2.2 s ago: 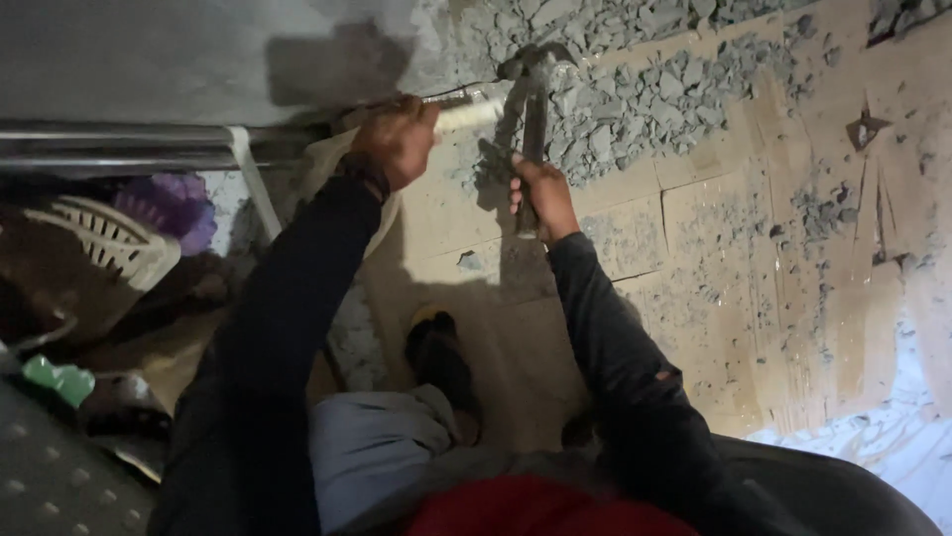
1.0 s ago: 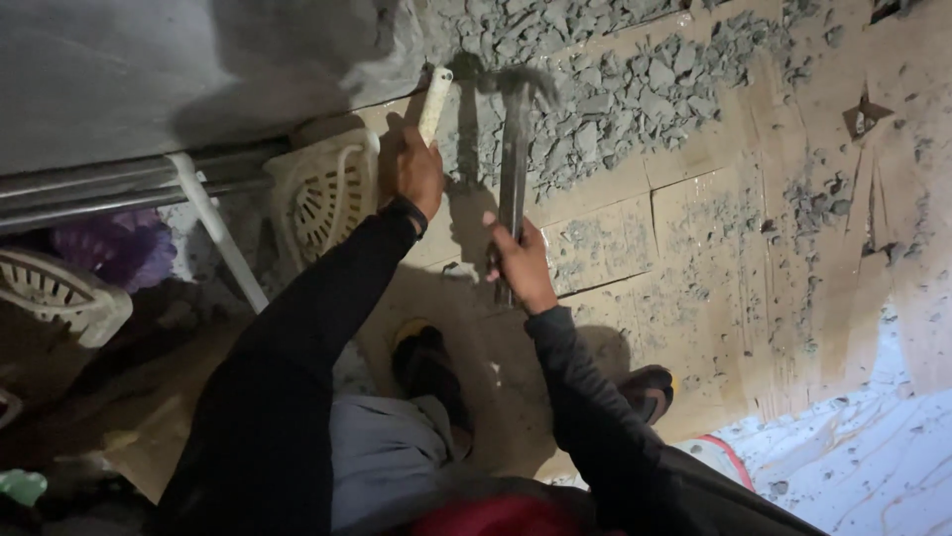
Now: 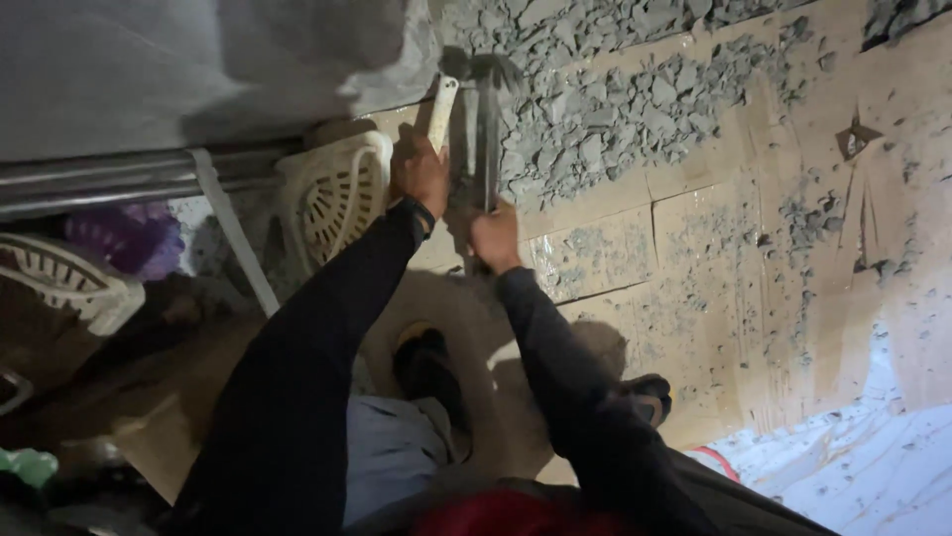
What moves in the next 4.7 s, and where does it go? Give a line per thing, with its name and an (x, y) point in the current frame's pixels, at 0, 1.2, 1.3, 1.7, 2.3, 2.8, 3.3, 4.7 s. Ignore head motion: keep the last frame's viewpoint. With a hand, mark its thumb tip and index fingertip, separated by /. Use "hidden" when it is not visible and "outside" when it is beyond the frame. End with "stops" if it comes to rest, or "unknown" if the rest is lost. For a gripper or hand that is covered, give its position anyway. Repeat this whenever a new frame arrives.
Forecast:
claw hammer: (486, 152) (523, 223) (523, 213) (540, 186) (569, 202) (587, 224) (533, 215) (515, 166)
chisel with white handle: (439, 119) (438, 135) stops
left hand: (443, 146)/(410, 134) (440, 164)/(410, 145) (442, 163)/(418, 152) (445, 151)/(419, 142) (441, 159)/(415, 151) (440, 164)/(403, 148) (440, 163)/(404, 151) (436, 164)/(415, 161)
right hand: (465, 209)/(467, 217) (492, 266)/(495, 273) (485, 257)/(488, 266) (490, 240)/(489, 251) (491, 243)/(492, 259) (484, 240)/(495, 252) (468, 241)/(479, 250) (480, 219)/(476, 237)

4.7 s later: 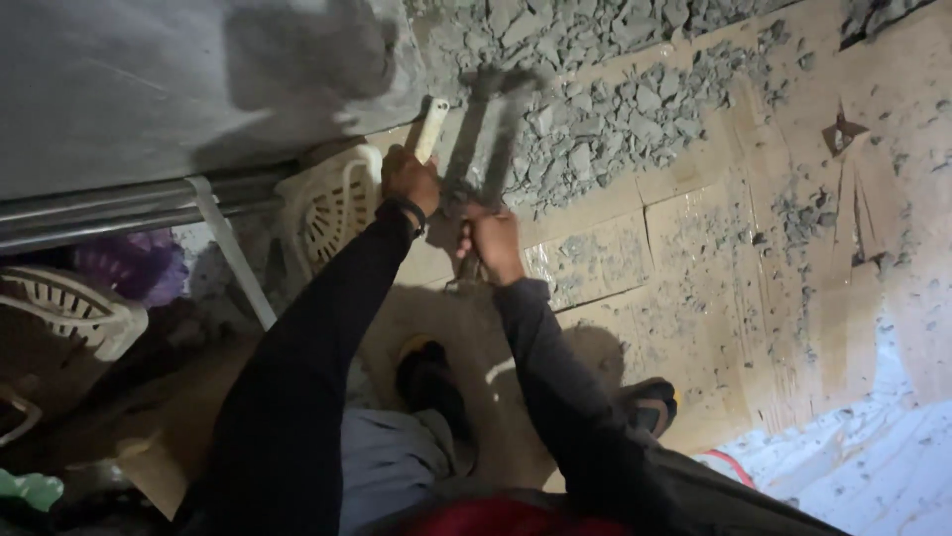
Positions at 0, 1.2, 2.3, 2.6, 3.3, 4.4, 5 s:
claw hammer: (500, 161) (496, 200) (531, 221) (535, 220) (545, 224) (516, 209) (557, 216)
chisel with white handle: (428, 136) (465, 210) (501, 234) (504, 235) (514, 236) (480, 226) (460, 133)
metal tube rack with white end bracket: (104, 213) (104, 213) outside outside outside (103, 188) (103, 188)
left hand: (429, 165)/(409, 162) (309, 253)/(300, 260) outside outside outside (462, 277)/(441, 219) (448, 152)/(440, 146)
right hand: (467, 213)/(464, 230) (468, 194)/(467, 198) (507, 226)/(501, 227) (509, 228)/(503, 225) (516, 223)/(509, 225) (476, 218)/(478, 221) (528, 249)/(532, 257)

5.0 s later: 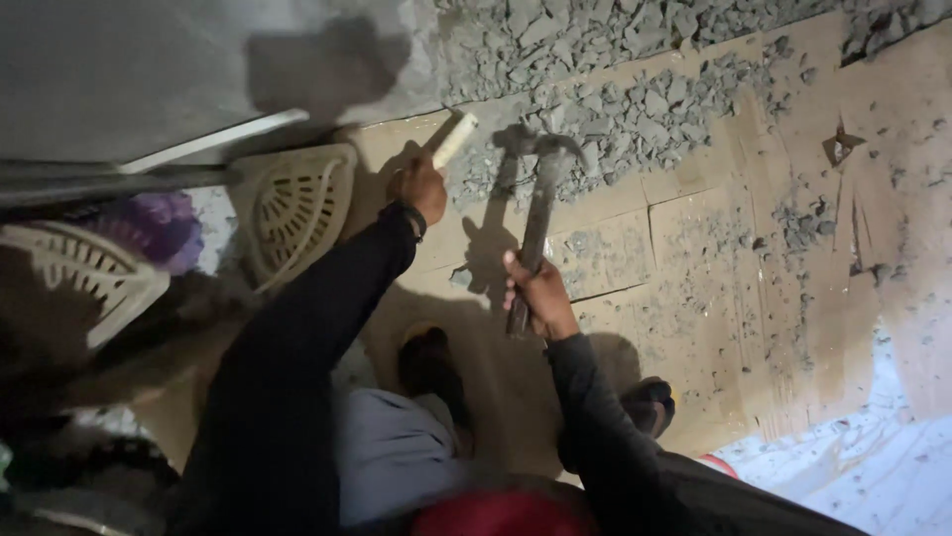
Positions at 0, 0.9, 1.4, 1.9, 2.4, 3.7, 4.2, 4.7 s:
claw hammer: (537, 223) (508, 140) (498, 146) (538, 218) (514, 161) (511, 180) (525, 222) (530, 227)
chisel with white handle: (449, 146) (434, 111) (436, 116) (436, 130) (443, 109) (440, 126) (467, 180) (437, 116)
left hand: (438, 162)/(430, 157) (428, 140)/(429, 160) (431, 151)/(421, 163) (423, 155)/(401, 129) (437, 134)/(419, 141) (436, 148)/(425, 157) (437, 182)/(437, 167) (416, 144)/(409, 121)
right hand: (509, 253)/(513, 262) (492, 173)/(489, 203) (482, 178)/(489, 211) (510, 242)/(511, 259) (478, 200)/(476, 212) (481, 213)/(476, 224) (498, 243)/(491, 257) (511, 234)/(509, 259)

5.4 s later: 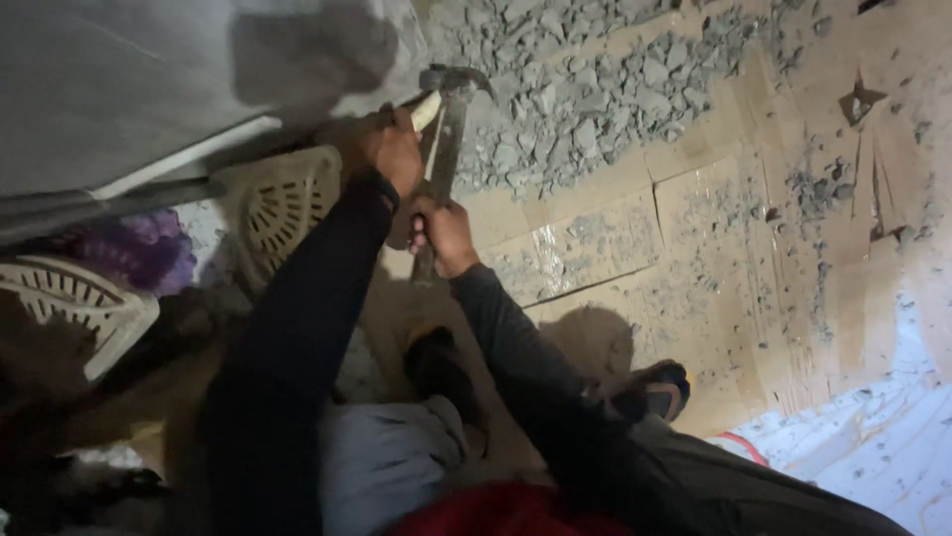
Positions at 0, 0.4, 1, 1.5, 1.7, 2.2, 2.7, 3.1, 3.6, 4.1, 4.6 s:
claw hammer: (443, 164) (461, 172) (469, 164) (464, 165) (509, 162) (515, 191) (524, 219) (529, 218) (532, 221) (506, 202) (462, 172)
chisel with white handle: (419, 116) (429, 96) (425, 97) (422, 103) (417, 122) (440, 167) (428, 116) (420, 117) (403, 120) (404, 129) (411, 135)
left hand: (418, 134)/(398, 122) (416, 124)/(395, 113) (414, 122)/(391, 103) (413, 129)/(392, 118) (405, 133)/(386, 118) (414, 159)/(403, 147) (419, 149)/(399, 130) (414, 151)/(390, 143) (397, 143)/(367, 137) (402, 151)/(375, 139) (411, 152)/(400, 149)
right hand: (422, 201)/(423, 216) (446, 211)/(432, 227) (446, 201)/(441, 212) (436, 211)/(434, 222) (473, 194)/(467, 215) (493, 212)/(484, 231) (497, 245)/(501, 252) (505, 252)/(510, 254) (512, 249)/(517, 263) (509, 247)/(530, 257) (502, 214)/(512, 199)

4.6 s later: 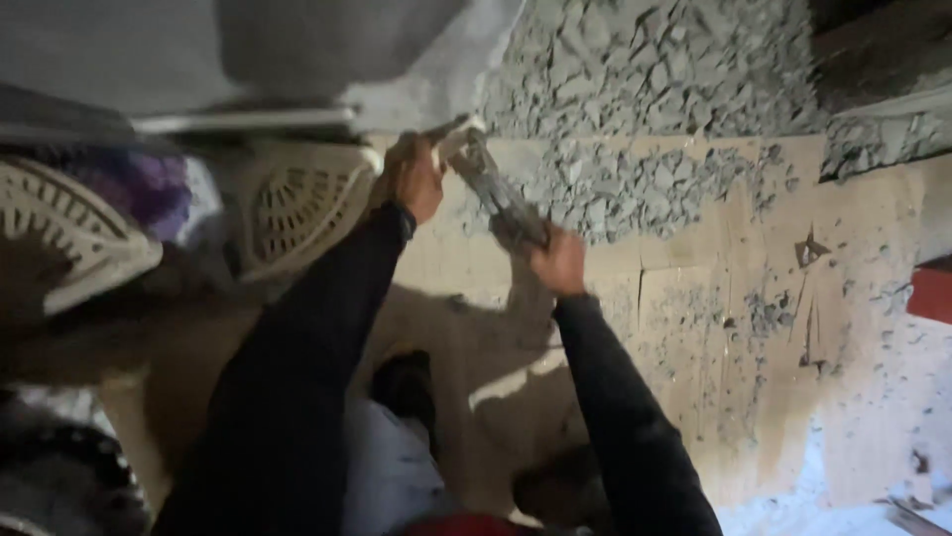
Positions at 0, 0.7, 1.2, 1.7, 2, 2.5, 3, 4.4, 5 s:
claw hammer: (500, 194) (533, 217) (555, 248) (544, 258) (524, 192) (538, 262) (569, 277) (645, 224) (679, 245)
chisel with white handle: (448, 143) (455, 145) (454, 138) (459, 122) (460, 131) (463, 214) (457, 186) (499, 111) (499, 114)
left hand: (444, 159)/(430, 153) (455, 175)/(437, 161) (447, 163)/(426, 142) (436, 156)/(426, 142) (468, 155)/(434, 132) (447, 236)/(435, 205) (437, 211)/(429, 187) (485, 140)/(463, 131) (483, 138)/(471, 126)
right hand: (528, 242)/(539, 231) (513, 268)/(517, 278) (503, 257)/(508, 269) (493, 257)/(497, 255) (499, 244)/(499, 248) (514, 285)/(509, 300) (551, 287)/(544, 295) (565, 241)/(562, 274) (575, 242)/(576, 252)

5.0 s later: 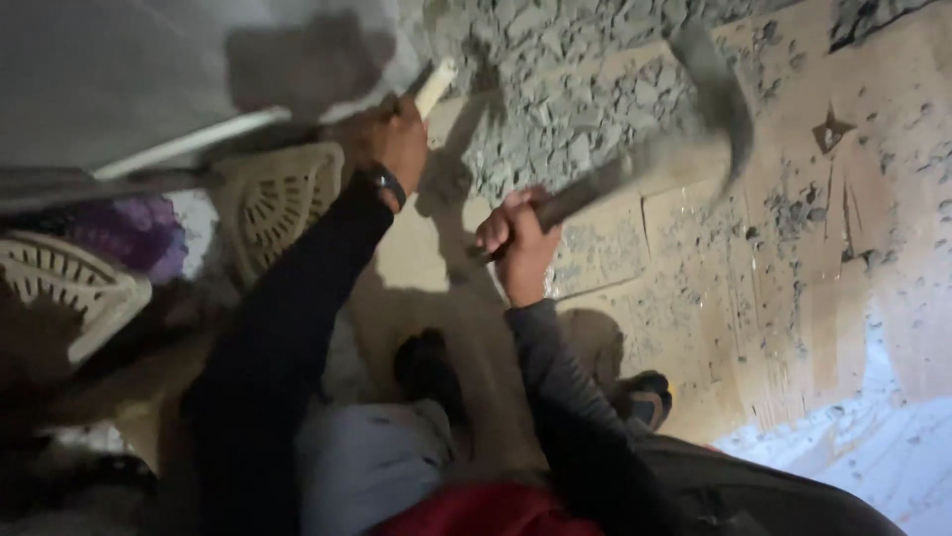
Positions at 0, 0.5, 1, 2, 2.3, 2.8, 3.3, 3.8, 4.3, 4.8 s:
claw hammer: (610, 176) (535, 161) (521, 226) (559, 184) (533, 161) (499, 199) (517, 227) (522, 225) (471, 171) (457, 198)
chisel with white handle: (430, 91) (444, 142) (428, 108) (431, 96) (430, 112) (416, 123) (431, 128) (427, 112) (428, 113) (439, 110)
left hand: (421, 119)/(405, 110) (434, 163)/(412, 145) (421, 143)/(398, 125) (421, 122)/(398, 114) (414, 129)/(396, 124) (403, 147)/(397, 143) (418, 160)/(403, 139) (420, 143)/(397, 125) (420, 132)/(400, 122) (427, 135)/(407, 121)
right hand: (505, 197)/(509, 207) (493, 224)/(494, 242) (492, 258)/(497, 272) (477, 210)/(477, 218) (491, 200)/(490, 234) (473, 234)/(475, 244) (493, 258)/(498, 266) (495, 249)/(505, 257) (443, 221)/(441, 236) (429, 229)/(432, 241)

